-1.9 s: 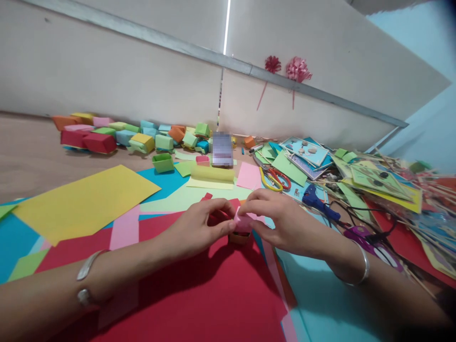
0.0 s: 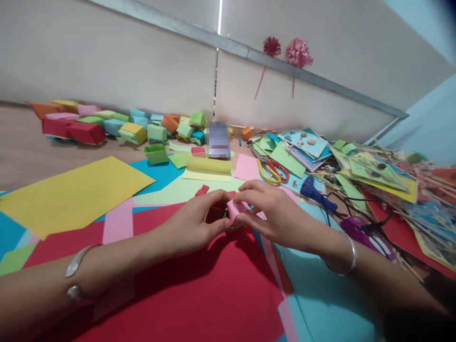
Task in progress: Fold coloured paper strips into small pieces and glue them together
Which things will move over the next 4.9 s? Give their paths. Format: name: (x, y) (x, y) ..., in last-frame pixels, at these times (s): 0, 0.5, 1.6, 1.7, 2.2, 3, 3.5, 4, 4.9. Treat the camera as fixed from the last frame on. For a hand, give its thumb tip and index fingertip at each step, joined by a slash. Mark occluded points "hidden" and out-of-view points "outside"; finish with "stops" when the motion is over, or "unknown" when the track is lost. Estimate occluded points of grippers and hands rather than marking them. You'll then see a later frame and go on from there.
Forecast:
small green paper box: (229, 221) (232, 227) (227, 223) (227, 223) (228, 223) (232, 228) hidden hidden (227, 233)
blue glue gun: (315, 194) (315, 194) (315, 194) (315, 194) (315, 194) (315, 194) (315, 194) (315, 194) (321, 179)
left hand: (244, 219)/(237, 215) (236, 221)/(235, 216) (235, 232)/(240, 197) (236, 233)/(242, 199) (238, 230)/(242, 196) (235, 229)/(233, 219) (236, 235)/(250, 228) unknown
right hand: (237, 213)/(233, 213) (240, 217)/(242, 222) (243, 220)/(246, 227) (243, 223)/(245, 229) (229, 274)/(228, 212) (240, 245)/(238, 211) (298, 193)/(296, 188) (325, 185)/(317, 182) (322, 186)/(323, 184)

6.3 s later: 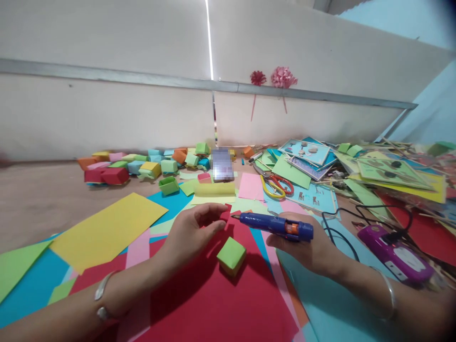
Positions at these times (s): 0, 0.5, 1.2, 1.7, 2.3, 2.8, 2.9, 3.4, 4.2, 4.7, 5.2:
small pink folded paper insert: hidden hidden hidden hidden hidden hidden hidden hidden (247, 229) (252, 239) (251, 241)
small green paper box: (232, 256) (232, 256) (232, 256) (232, 256) (232, 256) (232, 256) (232, 256) (237, 253) (238, 231) (243, 247) (243, 246)
small red folded paper strip: (225, 218) (229, 217) (230, 215) (233, 215) (230, 212) (241, 235) (245, 245) (259, 219) (262, 219) (256, 233) (255, 236)
blue glue gun: (278, 226) (276, 231) (277, 230) (280, 233) (318, 194) (325, 206) stops
left hand: (227, 221)/(228, 211) (225, 224)/(229, 218) (225, 224)/(226, 205) (227, 224)/(221, 196) (226, 219)/(218, 196) (239, 248)/(227, 219) (243, 259)/(231, 227) (239, 266)/(227, 247) (239, 232)/(247, 222) (244, 249)/(251, 226) (242, 249)/(250, 228)
right hand: (265, 238)/(280, 242) (264, 240)/(281, 246) (264, 240)/(283, 246) (264, 240)/(285, 247) (322, 204)/(327, 193) (246, 271)/(251, 255) (241, 280)/(248, 268) (269, 227)/(271, 229) (277, 231)/(275, 237) (269, 242)/(260, 247) (267, 246)/(258, 249)

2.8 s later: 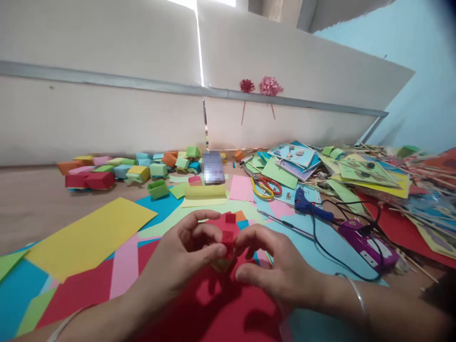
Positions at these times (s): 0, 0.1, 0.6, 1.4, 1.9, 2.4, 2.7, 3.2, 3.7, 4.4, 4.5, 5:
small pink folded paper insert: hidden hidden hidden (236, 226) (240, 235) (239, 237) hidden hidden hidden hidden hidden hidden
small green paper box: (222, 263) (222, 261) (226, 250) (227, 228) (231, 242) (231, 242) (231, 243) (232, 243) (230, 239) (229, 237) stops
small red folded paper strip: (229, 230) (233, 238) (247, 216) (249, 216) (243, 228) (242, 231) (241, 231) (241, 232) (238, 226) (237, 224) stops
left hand: (227, 242)/(216, 217) (230, 252)/(220, 224) (228, 262)/(217, 244) (228, 229)/(236, 220) (232, 243)/(240, 223) (231, 244)/(239, 225) (232, 243)/(240, 225) (232, 247)/(237, 226) (230, 240)/(235, 222) (229, 238)/(236, 218) stops
right hand: (234, 263)/(239, 249) (229, 271)/(235, 261) (257, 224)/(258, 225) (263, 226)/(261, 232) (256, 236)/(248, 241) (253, 240)/(245, 244) (254, 240)/(243, 244) (253, 243)/(242, 247) (260, 249)/(239, 238) (256, 245)/(234, 230) stops

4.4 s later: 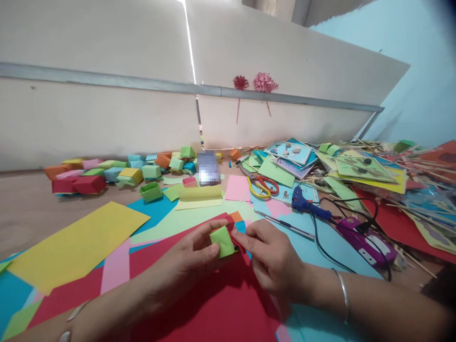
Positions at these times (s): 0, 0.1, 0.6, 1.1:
small green paper box: (223, 242) (223, 243) (222, 240) (207, 217)
small red folded paper strip: (232, 228) (232, 228) (230, 225) (222, 212)
left hand: (223, 243)/(231, 221) (223, 243)/(232, 221) (222, 242)/(232, 221) (208, 213)/(218, 206)

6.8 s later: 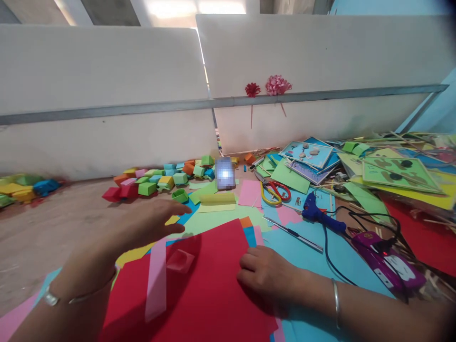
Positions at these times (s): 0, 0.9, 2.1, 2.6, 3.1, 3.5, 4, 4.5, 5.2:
folded green paper sheet: (202, 194) (205, 189) (186, 164) (220, 271) (210, 269) (186, 280) stops
small pink paper box: (181, 261) (181, 261) (181, 261) (181, 261) (181, 261) (185, 258) (196, 244) (192, 209) (192, 209)
left hand: (180, 226)/(188, 215) (197, 197)/(197, 190) (172, 169)/(169, 166) unknown
right hand: (243, 272)/(248, 279) (242, 271)/(248, 277) (244, 273)/(246, 278) (239, 271)/(243, 274) (246, 264)/(248, 273) (251, 255)/(245, 266) (247, 258)/(243, 267) (246, 263)/(244, 271) (250, 261)/(248, 273)

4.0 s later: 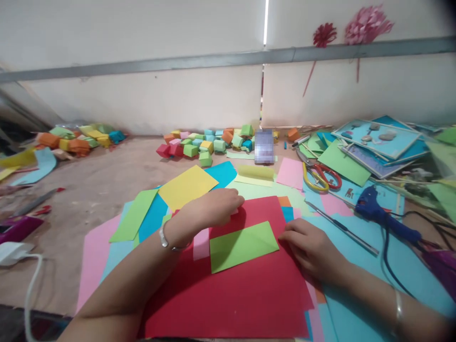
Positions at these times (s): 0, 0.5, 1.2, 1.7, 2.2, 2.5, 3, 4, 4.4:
folded green paper sheet: (243, 247) (243, 247) (243, 247) (261, 248) (272, 240) (274, 223) (275, 207) (273, 213) (271, 213)
small pink paper box: (234, 210) (232, 177) stops
thin metal craft knife: (341, 228) (341, 228) (341, 228) (325, 214) (331, 204) (305, 208) (294, 220) (285, 244) (286, 245)
left hand: (228, 212)/(231, 216) (300, 273)/(288, 268) (299, 278)/(295, 280) (236, 241)/(252, 227) (252, 236)/(261, 228) (265, 220)/(264, 215) (269, 204)/(262, 193) (279, 234)/(288, 214) (278, 233)/(288, 214)
right hand: (288, 237)/(281, 243) (285, 241)/(281, 247) (288, 240)/(284, 250) (338, 217)/(336, 217) (353, 216)/(343, 217) (342, 219)/(327, 220) (331, 228)/(319, 233) (299, 246)/(298, 251) (299, 245)/(297, 250)

